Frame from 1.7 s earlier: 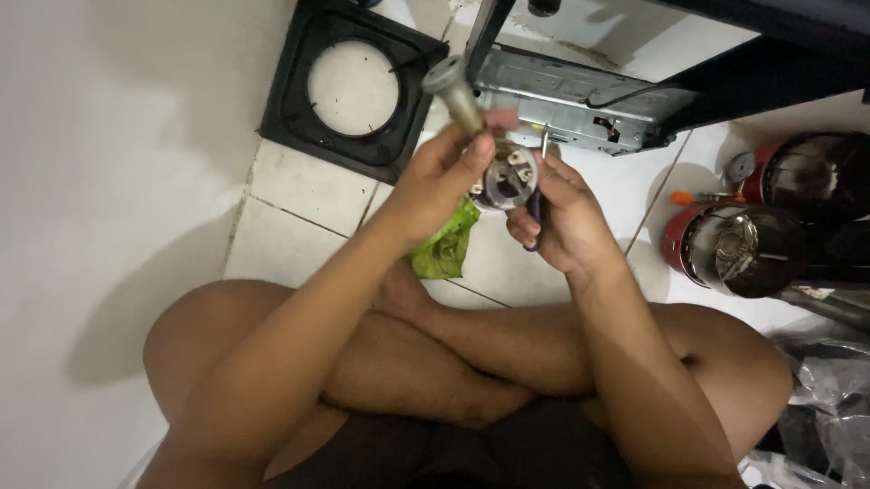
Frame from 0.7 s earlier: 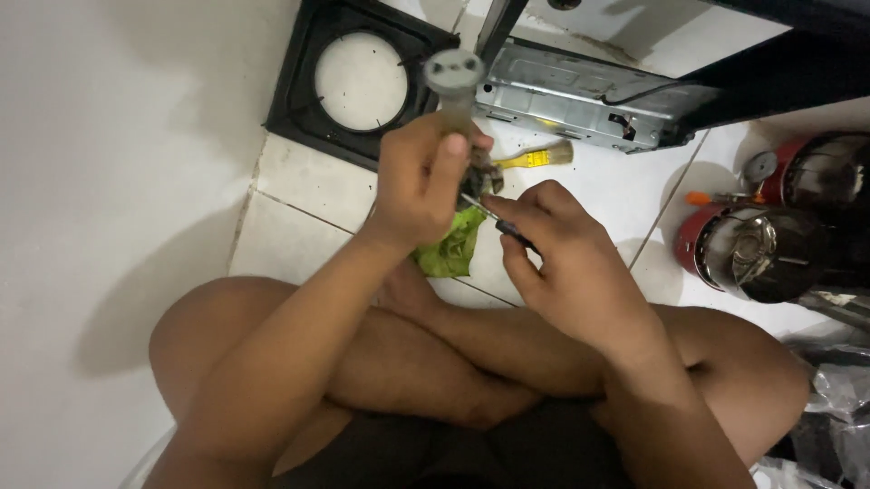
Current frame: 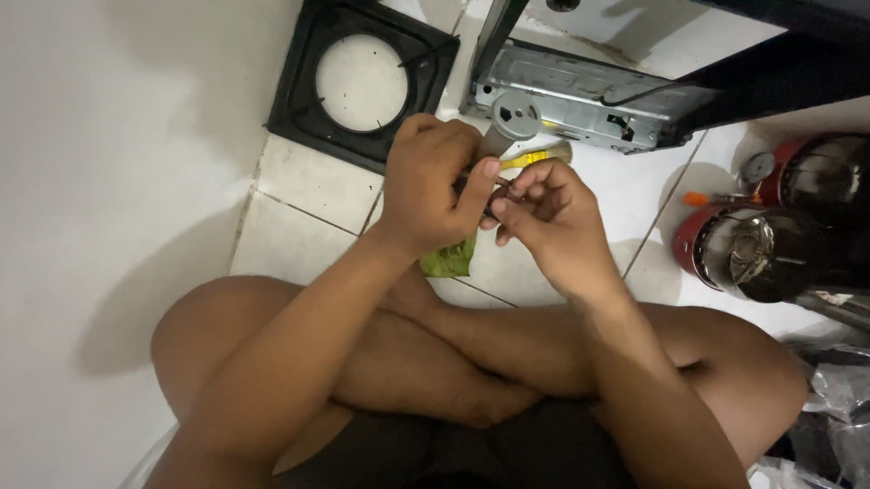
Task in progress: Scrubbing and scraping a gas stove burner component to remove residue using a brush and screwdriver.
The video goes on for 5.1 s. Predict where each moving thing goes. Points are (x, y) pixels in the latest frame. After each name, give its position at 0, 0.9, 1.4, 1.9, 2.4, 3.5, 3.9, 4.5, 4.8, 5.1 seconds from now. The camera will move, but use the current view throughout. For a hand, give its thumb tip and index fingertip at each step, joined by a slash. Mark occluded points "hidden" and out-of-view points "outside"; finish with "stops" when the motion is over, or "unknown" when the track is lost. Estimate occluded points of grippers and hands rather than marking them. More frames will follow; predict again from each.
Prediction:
metal stove burner with tube: (489, 156) (494, 159) (490, 160) (486, 166) (460, 155) (403, 263) (526, 307) (496, 276) (478, 272) (463, 259)
black-handled screwdriver: (500, 211) (513, 207) (515, 207) (516, 213) (495, 204) (532, 265) (529, 266) (591, 279) (609, 258) (588, 276)
left hand: (503, 160)/(483, 169) (511, 159)/(475, 185) (506, 162)/(470, 188) (505, 168)/(464, 189) (403, 86)/(482, 125) (395, 241)/(411, 241) (496, 290)/(520, 278) (512, 266)/(472, 241) (476, 259)/(463, 244) (451, 257)/(440, 241)
right hand: (498, 206)/(517, 191) (477, 206)/(487, 195) (495, 221)/(505, 234) (501, 226)/(497, 233) (487, 218)/(473, 208) (527, 276)/(530, 266) (528, 277)/(519, 256) (588, 299)/(590, 269) (607, 280)/(607, 246) (585, 299)/(592, 254)

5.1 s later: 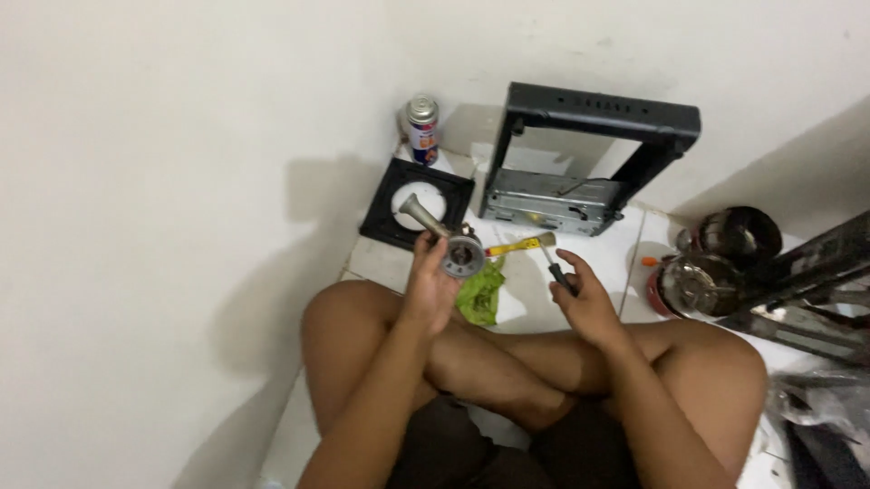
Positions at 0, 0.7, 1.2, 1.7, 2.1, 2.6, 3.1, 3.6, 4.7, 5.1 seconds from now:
metal stove burner with tube: (453, 243) (457, 230) (459, 225) (466, 232) (465, 232) (457, 229) (489, 253) (497, 248) (505, 240) (502, 240)
black-handled screwdriver: (556, 270) (497, 280) (495, 275) (498, 273) (495, 276) (522, 257) (518, 272) (532, 265) stops
left hand: (443, 238)/(437, 233) (450, 233)/(442, 218) (446, 229)/(443, 215) (468, 234)/(450, 220) (467, 232)/(448, 227) (456, 221)/(438, 224) (490, 245)/(474, 229) (482, 247)/(477, 228) (502, 285)/(492, 220) (495, 276)/(492, 224)
right hand: (555, 288)/(558, 254) (496, 302)/(490, 263) (496, 291)/(490, 256) (497, 287)/(492, 256) (493, 286)/(489, 255) (518, 270)/(553, 236) (533, 260)/(527, 246) (518, 260)/(512, 241) (509, 270)/(527, 231) (502, 273)/(522, 237)

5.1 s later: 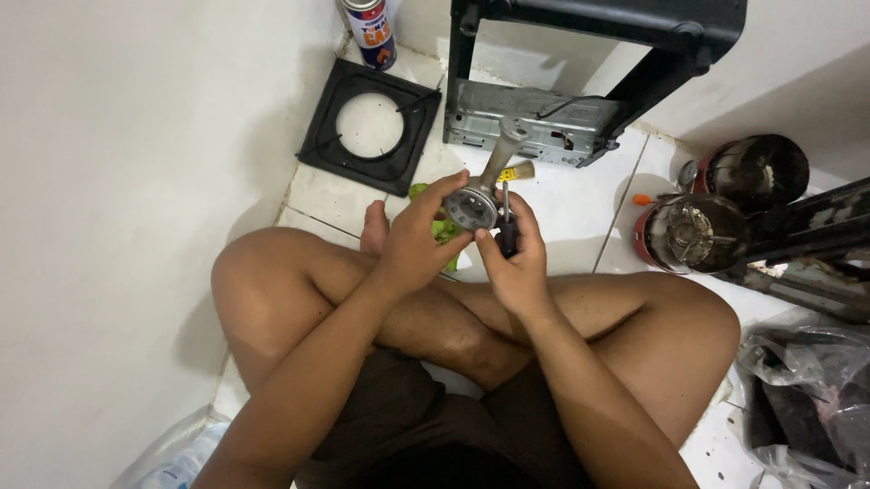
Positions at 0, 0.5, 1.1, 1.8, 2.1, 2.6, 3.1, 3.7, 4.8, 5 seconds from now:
metal stove burner with tube: (478, 194) (476, 197) (450, 178) (458, 183) (469, 186) (474, 192) (473, 196) (474, 201) stops
black-handled screwdriver: (507, 225) (507, 224) (487, 245) (481, 242) (495, 247) (498, 243) (495, 245) stops
left hand: (472, 234)/(467, 176) (476, 236)/(466, 187) (470, 219)/(441, 177) (467, 224)/(452, 186) (468, 222)/(466, 188) (469, 233)/(476, 193) (460, 234)/(476, 202) stops
right hand: (480, 231)/(500, 191) (484, 230)/(499, 188) (489, 253)/(477, 215) (484, 248)/(471, 217) (505, 238)/(482, 221) (487, 253)/(487, 233) (482, 254)/(485, 239) (489, 244)/(484, 247) (493, 245)/(485, 246) (480, 255)/(483, 240)

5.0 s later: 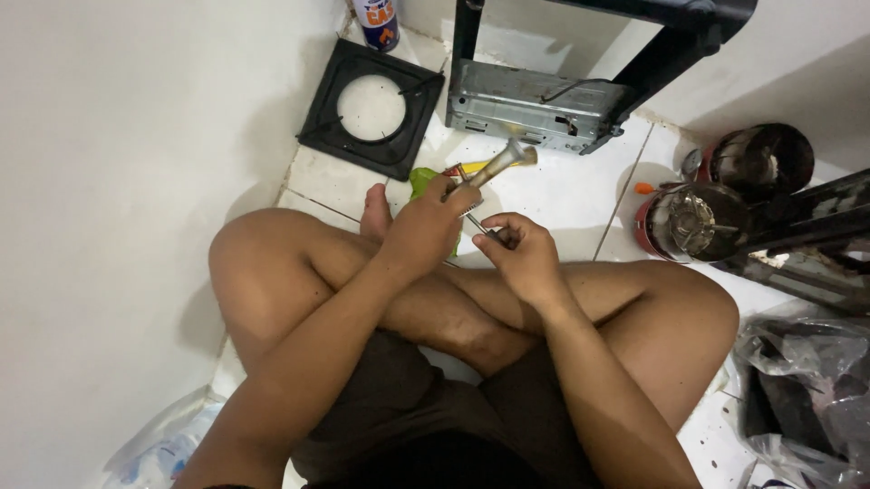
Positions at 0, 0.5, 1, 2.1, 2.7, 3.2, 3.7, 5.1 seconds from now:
metal stove burner with tube: (469, 187) (464, 183) (464, 182) (466, 181) (466, 182) (466, 183) (467, 183) (451, 172)
left hand: (457, 217)/(475, 192) (452, 214)/(472, 184) (452, 214)/(471, 185) (453, 213)/(472, 186) (455, 214)/(473, 186) (456, 217)/(471, 189) (456, 217)/(472, 189) (453, 197)/(454, 165)
right hand: (480, 241)/(484, 227) (477, 239)/(486, 220) (481, 232)/(494, 212) (497, 220)/(490, 211) (495, 224)/(488, 214) (490, 230)/(481, 218) (491, 228)/(478, 220) (485, 232)/(485, 211)

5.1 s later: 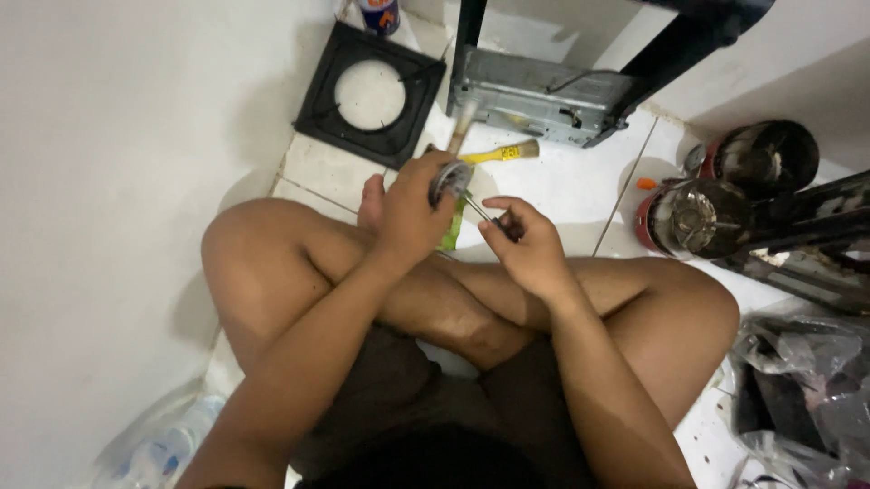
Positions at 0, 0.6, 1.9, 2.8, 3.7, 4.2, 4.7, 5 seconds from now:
metal stove burner with tube: (451, 166) (428, 152) (415, 124) (469, 160) (468, 155) (472, 160) (471, 158) (467, 154)
black-handled screwdriver: (495, 223) (519, 203) (488, 255) stops
yellow brush with red tip: (495, 155) (495, 155) (534, 171) (532, 211) (512, 225) (524, 217) (515, 222) (507, 225)
left hand: (453, 192)/(454, 158) (426, 168)/(417, 140) (414, 149)/(408, 105) (458, 189)/(473, 147) stops
right hand: (484, 228)/(484, 207) (516, 223)/(517, 190) (554, 184)/(577, 181) (524, 196)/(509, 193) (495, 214)/(481, 215) (506, 203)/(492, 200) (498, 204)/(488, 203) (484, 217)/(471, 215)

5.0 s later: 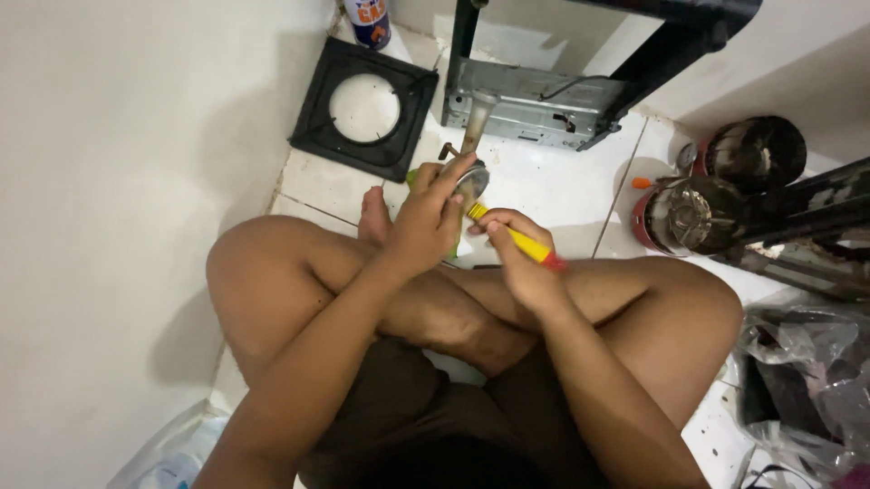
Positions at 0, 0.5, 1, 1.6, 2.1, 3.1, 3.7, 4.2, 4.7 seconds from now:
metal stove burner with tube: (468, 164) (473, 172) (475, 172) (473, 173) (472, 171) (474, 171) (449, 166) (454, 182) (457, 184)
yellow brush with red tip: (510, 232) (524, 225) (515, 231) (526, 222) (513, 235) (518, 226) (554, 204) (537, 220) (547, 207)
left hand: (457, 198)/(475, 154) (465, 208)/(482, 163) (467, 207)/(484, 163) (465, 208)/(484, 166) (466, 208)/(481, 163) (466, 210)/(481, 162) (436, 199)/(446, 154) (456, 183)/(453, 181) (459, 200)/(436, 178)
right hand: (487, 225)/(474, 223) (509, 214)/(497, 213) (498, 213)/(486, 220) (509, 210)/(496, 216) (492, 217)/(480, 226) (499, 212)/(487, 213) (541, 193)/(535, 183) (528, 199)/(503, 193) (536, 200)/(539, 183)

